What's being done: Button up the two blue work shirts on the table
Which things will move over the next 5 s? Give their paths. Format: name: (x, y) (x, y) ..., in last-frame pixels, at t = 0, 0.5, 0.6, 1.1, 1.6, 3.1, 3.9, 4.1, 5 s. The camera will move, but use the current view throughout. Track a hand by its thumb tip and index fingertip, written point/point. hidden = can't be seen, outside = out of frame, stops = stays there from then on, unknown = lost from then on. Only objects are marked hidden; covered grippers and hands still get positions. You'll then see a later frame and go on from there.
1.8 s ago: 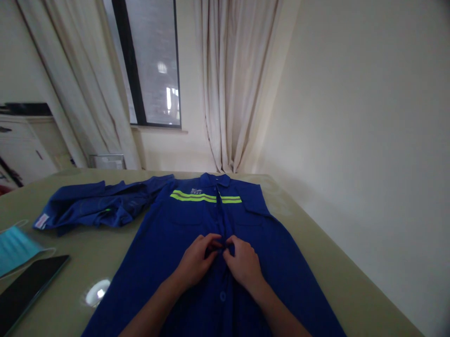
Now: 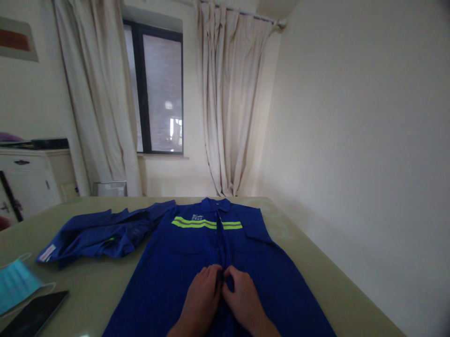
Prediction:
blue work shirt with yellow reflective stripes: (221, 266) (223, 266) (222, 267) (222, 268) (222, 267) (223, 278) (221, 286) (222, 279) (223, 277)
left hand: (216, 279)/(224, 276) (217, 281)/(224, 284) (217, 282)/(224, 285) (215, 284)/(222, 284) (220, 276)/(220, 285) (220, 279)/(225, 272) (217, 282)/(217, 283) (218, 266)/(220, 263) (218, 264)/(222, 265)
right hand: (227, 283)/(222, 280) (229, 282)/(223, 281) (229, 282)/(223, 282) (230, 278)/(223, 283) (228, 284)/(224, 285) (235, 276)/(227, 275) (222, 266)/(222, 263) (228, 264)/(225, 263) (224, 265)/(225, 265)

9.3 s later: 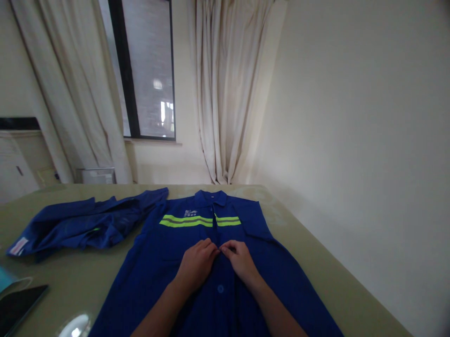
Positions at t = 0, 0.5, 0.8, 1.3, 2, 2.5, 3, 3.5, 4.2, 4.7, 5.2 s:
blue work shirt with yellow reflective stripes: (217, 261) (216, 264) (216, 268) (216, 265) (217, 270) (217, 270) (216, 270) (216, 271) (216, 272) (216, 276) (212, 282)
left hand: (215, 249)/(216, 253) (210, 259)/(216, 245) (207, 267)/(214, 254) (212, 242)/(213, 243) (211, 242)/(212, 243) (209, 241)/(213, 242) (209, 241)/(213, 242) (211, 240)/(211, 238) (213, 243)/(214, 242) (212, 249)/(213, 236) (207, 255)/(210, 255)
right hand: (222, 247)/(219, 249) (221, 250)/(218, 249) (214, 241)/(218, 243) (218, 238)/(217, 240) (219, 242)/(216, 241) (218, 242)/(214, 245) (217, 240)/(214, 241) (216, 242)/(215, 241) (216, 238)/(215, 241) (219, 241)/(215, 242) (213, 230)/(213, 233)

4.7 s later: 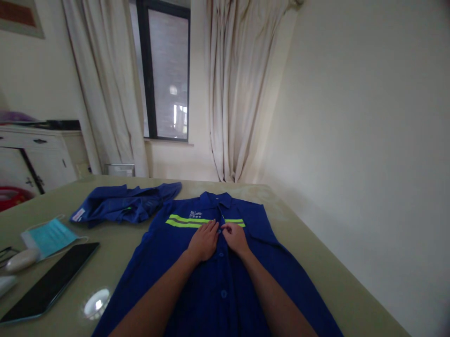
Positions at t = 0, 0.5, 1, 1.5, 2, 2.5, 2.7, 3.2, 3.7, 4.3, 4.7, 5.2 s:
blue work shirt with yellow reflective stripes: (220, 256) (217, 261) (216, 257) (217, 256) (218, 254) (218, 255) (217, 255) (217, 255) (218, 255) (216, 253) (211, 243) (211, 242)
left hand: (218, 234)/(219, 225) (214, 237)/(216, 238) (213, 222)/(214, 223) (212, 221)/(215, 223) (211, 221)/(214, 222) (211, 221)/(215, 221) (212, 220)/(215, 219) (214, 219)/(216, 218) (214, 220)/(216, 221) (209, 220)/(213, 215) (215, 210)/(214, 203) (218, 223)/(220, 216)
right hand: (224, 229)/(220, 229) (219, 220)/(219, 222) (220, 220)/(220, 220) (218, 220)/(215, 222) (219, 220)/(215, 222) (220, 220)/(217, 220) (219, 221)/(216, 219) (218, 220)/(218, 220) (220, 219)/(217, 220) (218, 221)/(216, 222) (204, 273)/(207, 241) (216, 237)/(210, 227)

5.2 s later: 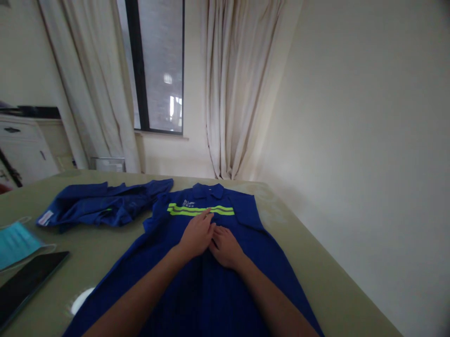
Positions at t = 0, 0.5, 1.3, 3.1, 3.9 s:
blue work shirt with yellow reflective stripes: (204, 247) (211, 267) (222, 263) hidden (216, 260)
left hand: (212, 226)/(214, 217) outside/(230, 310) (184, 222)/(186, 211) unknown
right hand: (210, 241)/(203, 229) (211, 241)/(215, 234) (213, 242)/(218, 225) stops

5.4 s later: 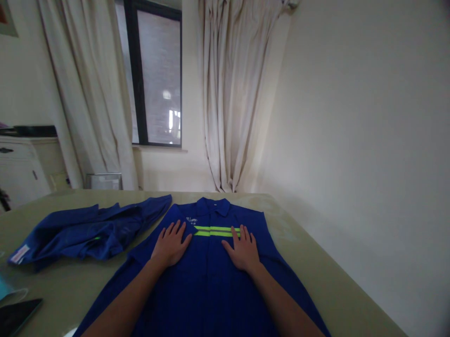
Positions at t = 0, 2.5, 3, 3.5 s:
blue work shirt with yellow reflective stripes: (210, 264) (200, 272) (203, 275) (218, 289)
left hand: (190, 234)/(184, 224) (105, 293)/(102, 271) (113, 286)/(116, 258) (116, 299)/(124, 267)
right hand: (223, 240)/(232, 227) (269, 248)/(271, 241) (275, 237)/(276, 245) (321, 300)/(309, 299)

